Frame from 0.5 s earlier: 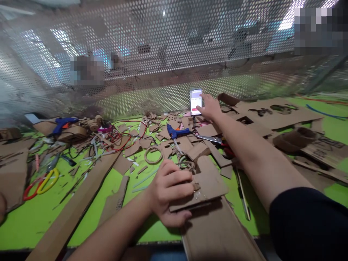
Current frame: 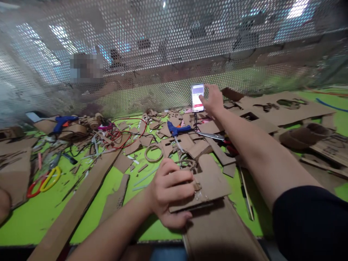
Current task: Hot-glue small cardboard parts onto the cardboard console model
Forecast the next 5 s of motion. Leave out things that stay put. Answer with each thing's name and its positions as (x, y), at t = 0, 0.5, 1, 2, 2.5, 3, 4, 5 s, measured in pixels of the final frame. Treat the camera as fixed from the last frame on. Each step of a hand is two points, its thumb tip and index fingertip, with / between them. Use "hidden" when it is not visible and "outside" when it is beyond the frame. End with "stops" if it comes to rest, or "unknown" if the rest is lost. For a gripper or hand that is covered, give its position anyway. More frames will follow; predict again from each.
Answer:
cardboard console model: (207, 199) (210, 205) (206, 217) (203, 216) (203, 217) (204, 217) (203, 215) (201, 218)
right hand: (200, 95)/(205, 86) (202, 171)/(200, 169) (214, 215)/(201, 192) (218, 242)/(198, 192) (215, 247)/(200, 196) (217, 250)/(200, 195) (217, 241)/(199, 191) (200, 233)/(199, 194)

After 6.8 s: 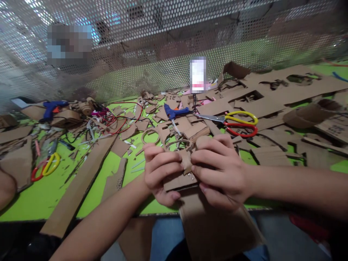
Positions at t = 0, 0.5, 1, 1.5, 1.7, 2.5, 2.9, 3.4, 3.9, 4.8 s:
left hand: (175, 198)/(180, 169) (181, 192)/(183, 171) (183, 193)/(183, 174) (184, 191)/(187, 174) (183, 192)/(186, 173) (186, 203)/(186, 173) (184, 193)/(186, 172) (182, 191)/(183, 172) stops
right hand: (202, 180)/(197, 177) (199, 184)/(202, 179) (196, 195)/(201, 178) (197, 194)/(202, 178) (196, 193)/(202, 179) (203, 188)/(200, 179) (207, 189)/(199, 180) (204, 187)/(197, 179) (203, 187)/(197, 180) (201, 188)/(196, 177)

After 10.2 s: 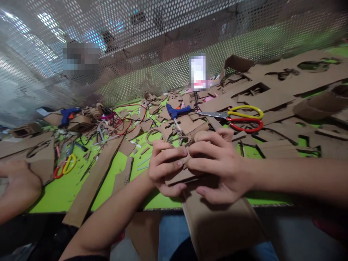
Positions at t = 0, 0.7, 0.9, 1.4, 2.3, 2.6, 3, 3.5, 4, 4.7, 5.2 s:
left hand: (185, 186)/(184, 166) (185, 184)/(184, 168) (185, 185)/(184, 167) (183, 183)/(183, 166) (181, 180)/(180, 163) stops
right hand: (198, 186)/(190, 169) (195, 185)/(190, 166) (194, 184)/(190, 166) (194, 185)/(190, 166) (195, 188)/(187, 163) (195, 189)/(187, 163) (195, 189)/(187, 165) (194, 188)/(188, 165) (193, 186)/(189, 165) (192, 187)/(190, 166) (195, 178)/(188, 166)

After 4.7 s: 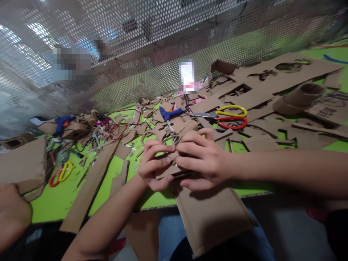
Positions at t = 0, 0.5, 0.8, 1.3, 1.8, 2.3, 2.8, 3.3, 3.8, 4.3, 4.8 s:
left hand: (173, 176)/(172, 164) (173, 177)/(172, 164) (174, 178)/(171, 164) (175, 178)/(170, 162) (174, 178)/(170, 164) (174, 177)/(170, 164) (175, 178)/(169, 161) (173, 177)/(168, 159) (174, 178)/(170, 158) (173, 177)/(170, 158) (134, 134)/(138, 134)
right hand: (182, 182)/(180, 163) (185, 174)/(178, 163) (186, 172)/(177, 161) (186, 171)/(178, 162) (186, 171)/(177, 162) (186, 172)/(177, 161) (186, 171)/(180, 159) (186, 172)/(178, 158) stops

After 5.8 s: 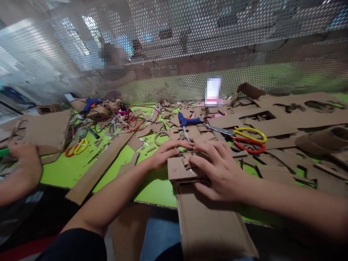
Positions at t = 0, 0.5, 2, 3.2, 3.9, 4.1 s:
cardboard console model: (191, 183) (192, 183) (191, 191) stops
left hand: (182, 152)/(192, 150) (182, 157)/(189, 154) (180, 166)/(194, 160) stops
right hand: (196, 179)/(189, 160) (195, 188)/(189, 161) (196, 169)/(195, 169) stops

